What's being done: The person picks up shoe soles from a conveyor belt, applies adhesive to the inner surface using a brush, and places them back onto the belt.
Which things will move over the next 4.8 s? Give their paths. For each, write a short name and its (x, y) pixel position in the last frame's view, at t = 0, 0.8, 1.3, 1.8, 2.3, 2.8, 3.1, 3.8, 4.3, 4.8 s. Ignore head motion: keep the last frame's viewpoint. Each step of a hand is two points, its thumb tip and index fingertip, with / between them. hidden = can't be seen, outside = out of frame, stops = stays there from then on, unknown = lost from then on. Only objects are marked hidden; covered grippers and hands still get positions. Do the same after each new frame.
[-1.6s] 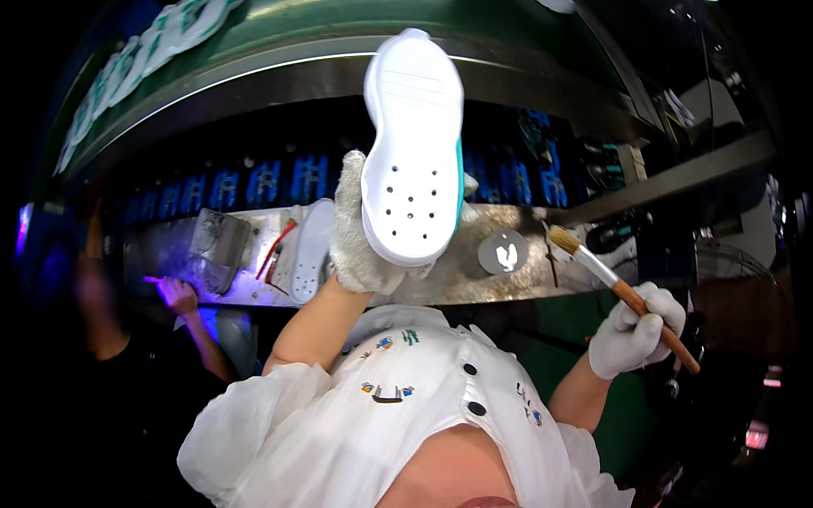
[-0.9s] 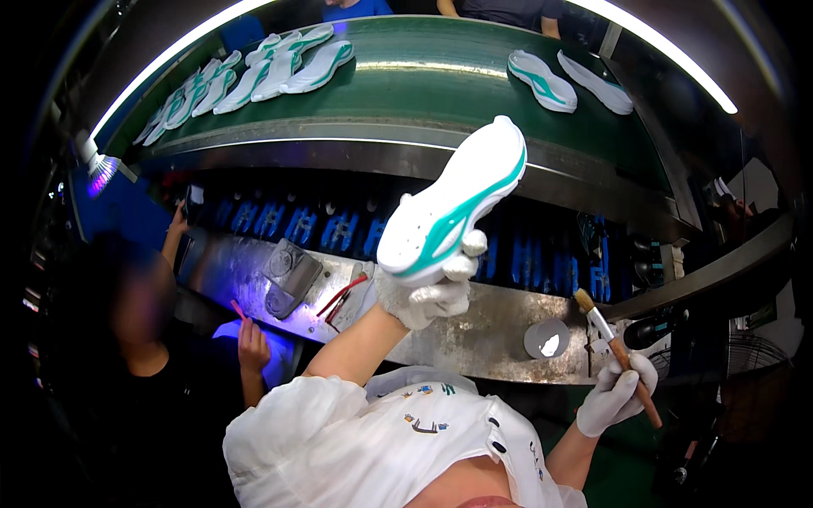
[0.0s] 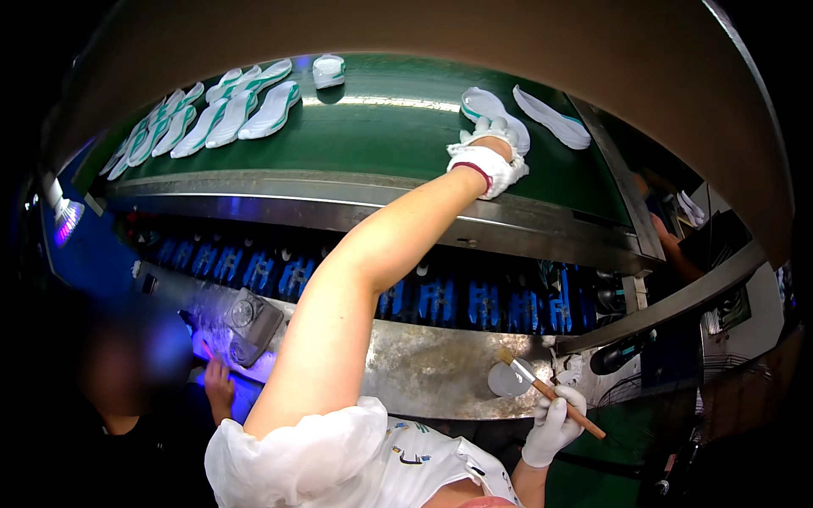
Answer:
wooden-handled adhesive brush: (549, 392) (525, 398) (530, 378) (534, 372) (523, 382) (528, 378) (558, 358) (559, 334) (561, 327) (557, 367)
white and teal shoe sole: (494, 119) (460, 132) (345, 136) (335, 144) (341, 147) (341, 204) (404, 313) (451, 353) (449, 359) (434, 359)
left hand: (525, 164)/(509, 131) (446, 151)/(437, 117) (434, 175)/(421, 165) (358, 156)/(342, 142) (330, 181)/(321, 172) (285, 204)/(363, 188) (407, 337)/(440, 308) (444, 408)/(452, 360) (438, 402)/(457, 368) (384, 358)/(451, 353)
right hand: (559, 398)/(559, 388) (535, 405)/(537, 396) (538, 382)/(544, 371) (537, 380)/(543, 369) (522, 386)/(526, 375) (533, 380)/(534, 369) (572, 369)/(572, 354) (568, 335)/(568, 323) (569, 328)/(570, 313) (568, 369)/(568, 357)

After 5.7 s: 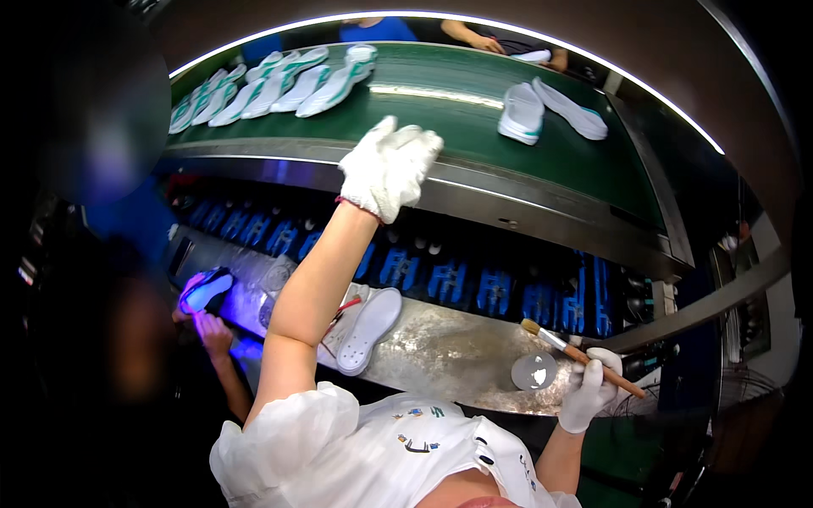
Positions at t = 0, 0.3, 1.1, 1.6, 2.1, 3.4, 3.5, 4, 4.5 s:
wooden-handled adhesive brush: (581, 357) (586, 373) (590, 373) (589, 365) (589, 339) (590, 366) (588, 366) (580, 376) (582, 386)
white and teal shoe sole: (521, 112) (524, 103) (488, 163) (505, 277) (500, 296) (426, 224) (424, 214) (382, 66) (382, 66)
white and teal shoe sole: (570, 110) (570, 110) (570, 110) (570, 110) (570, 110) (570, 110) (570, 110) (570, 110) (505, 133)
left hand: (414, 133)/(420, 127) (551, 134)/(507, 108) (458, 148)/(510, 156) (508, 354)/(496, 286) (502, 369)/(492, 305) (375, 230)/(447, 226) (367, 212)/(443, 207) (490, 103)/(482, 93) (480, 155)/(472, 141)
right hand: (595, 360)/(595, 352) (595, 376)/(594, 369) (601, 375)/(600, 367) (596, 368)/(600, 356) (585, 339)/(588, 329) (604, 374)/(603, 363) (601, 373)/(601, 363) (585, 377)/(586, 371) (587, 386)/(586, 381)

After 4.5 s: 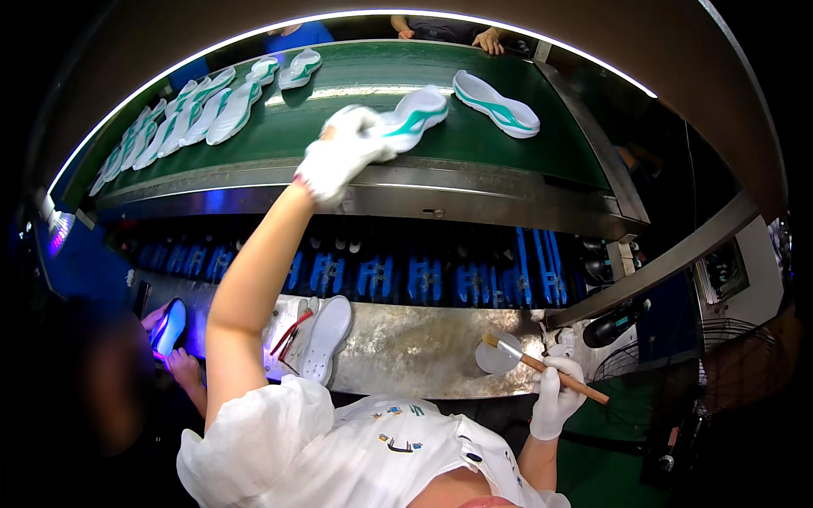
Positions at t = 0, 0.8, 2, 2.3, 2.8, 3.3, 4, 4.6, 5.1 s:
wooden-handled adhesive brush: (544, 368) (537, 350) (515, 365) (538, 362) (543, 353) (546, 363) (551, 368) (546, 367) (537, 365)
white and teal shoe sole: (406, 121) (404, 274) (387, 284) (352, 268) (310, 245) (319, 73) stops
white and teal shoe sole: (495, 104) (495, 104) (495, 104) (495, 104) (495, 104) (495, 104) (425, 123) (380, 140) (365, 134)
left hand: (390, 148)/(381, 134) (394, 327)/(388, 274) (388, 324)/(386, 286) (318, 280)/(376, 261) (279, 258)/(347, 244) (377, 84)/(397, 94) (426, 155)/(416, 139) (353, 131)/(407, 120) (329, 139)/(387, 115)
right hand: (549, 368)/(548, 362) (552, 352)/(552, 339) (507, 361)/(512, 351) (552, 369)/(555, 351) (559, 359)/(556, 346) (556, 367)/(555, 358) (563, 369)/(559, 362) (554, 366)/(554, 358) (544, 365)/(543, 360)

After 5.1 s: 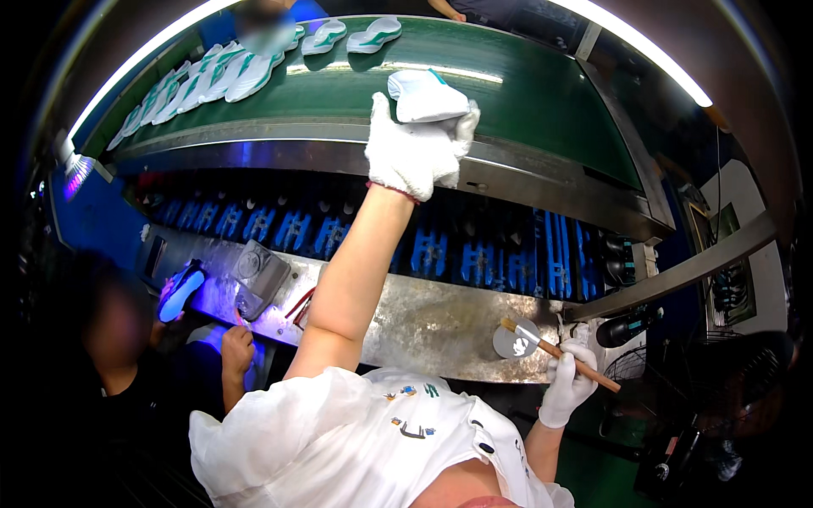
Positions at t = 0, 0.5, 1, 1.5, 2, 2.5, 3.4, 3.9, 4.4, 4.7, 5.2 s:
wooden-handled adhesive brush: (559, 353) (591, 331) (589, 317) (612, 281) (578, 315) (596, 335) (581, 324) (551, 270) (539, 261) (557, 286) (544, 326)
white and teal shoe sole: (427, 97) (471, 229) (488, 285) (490, 297) (482, 292) (461, 280) (318, 191) (451, 308) (436, 307) (303, 129) (264, 80)
left hand: (378, 100)/(441, 85) (466, 262)/(482, 249) (480, 340)/(489, 307) (479, 352)/(487, 315) (464, 310)/(494, 315) (409, 268)/(489, 290) (268, 203)/(355, 193) (411, 300)/(447, 314) (399, 303)/(440, 307) (255, 160)/(327, 144) (251, 113)/(213, 108)
right hand: (566, 354)/(565, 348) (602, 341)/(604, 327) (593, 320)/(599, 308) (617, 284)/(622, 272) (571, 313)/(579, 304) (610, 347)/(611, 331) (590, 343)/(592, 325) (490, 289)/(539, 242) (521, 256)/(525, 241) (543, 287)/(545, 266) (529, 333)/(533, 315)

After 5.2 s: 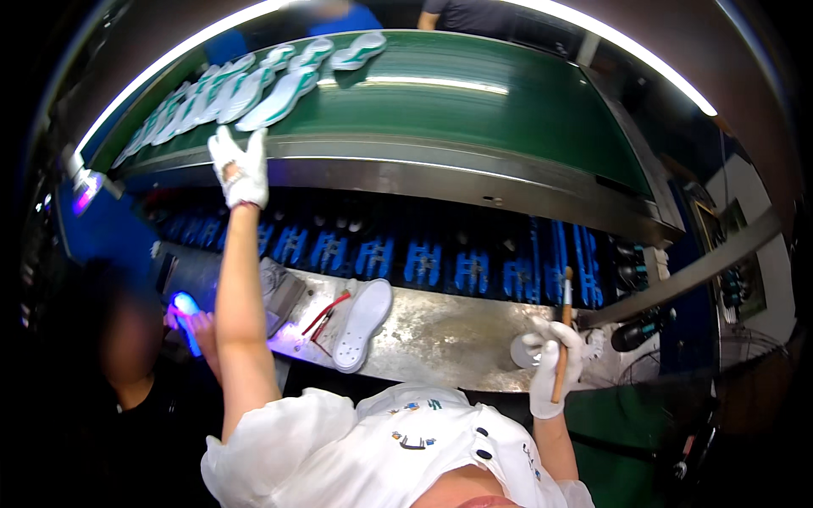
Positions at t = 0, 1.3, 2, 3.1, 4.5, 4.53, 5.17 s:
wooden-handled adhesive brush: (563, 335) (588, 369) (574, 363) (564, 361) (565, 362) (566, 362) (560, 357)
left hand: (263, 134)/(224, 129) (385, 108)/(361, 104) (381, 115)/(365, 117) (382, 117)/(367, 127) stops
right hand: (550, 343)/(552, 325) (603, 375)/(595, 365) (593, 365)/(581, 362) (582, 361)/(571, 358) (583, 361)/(573, 359) (583, 361)/(573, 360) (580, 354)/(569, 359)

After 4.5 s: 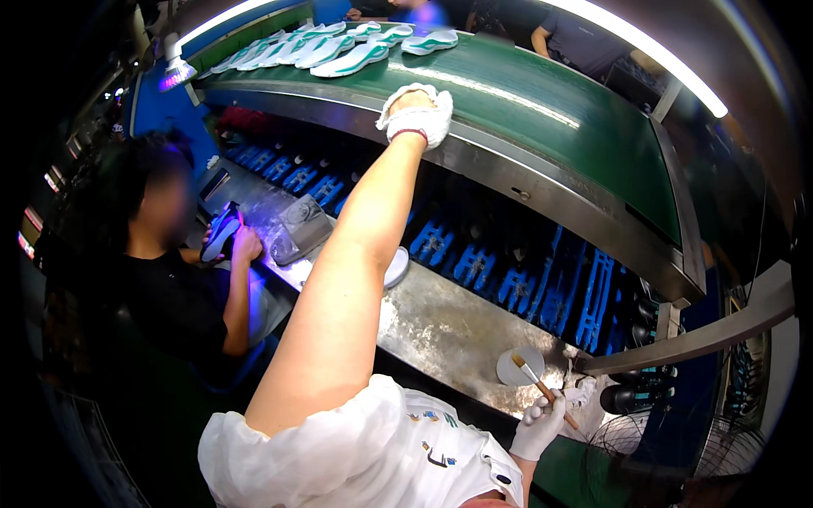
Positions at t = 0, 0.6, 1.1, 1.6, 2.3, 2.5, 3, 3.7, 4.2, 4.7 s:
wooden-handled adhesive brush: (545, 391) (541, 386) (539, 367) (525, 383) (498, 374) (473, 360) (421, 346) (258, 346) (257, 357) (282, 337)
left hand: (446, 96)/(430, 104) (447, 98)/(431, 107) (450, 110)/(438, 113) (440, 114)/(428, 110) (381, 332)/(393, 332) (332, 360)/(342, 367) (339, 327)/(340, 322) (284, 453)/(290, 456) (324, 447)/(324, 448) (312, 425)/(313, 426)
right hand: (563, 396)/(553, 392) (562, 390)/(550, 391) (556, 367)/(544, 367) (550, 390)/(539, 384) (528, 383)/(515, 376) (498, 368)/(489, 360) (441, 348)/(434, 342) (258, 329)/(260, 337) (259, 338)/(259, 346) (287, 323)/(287, 333)

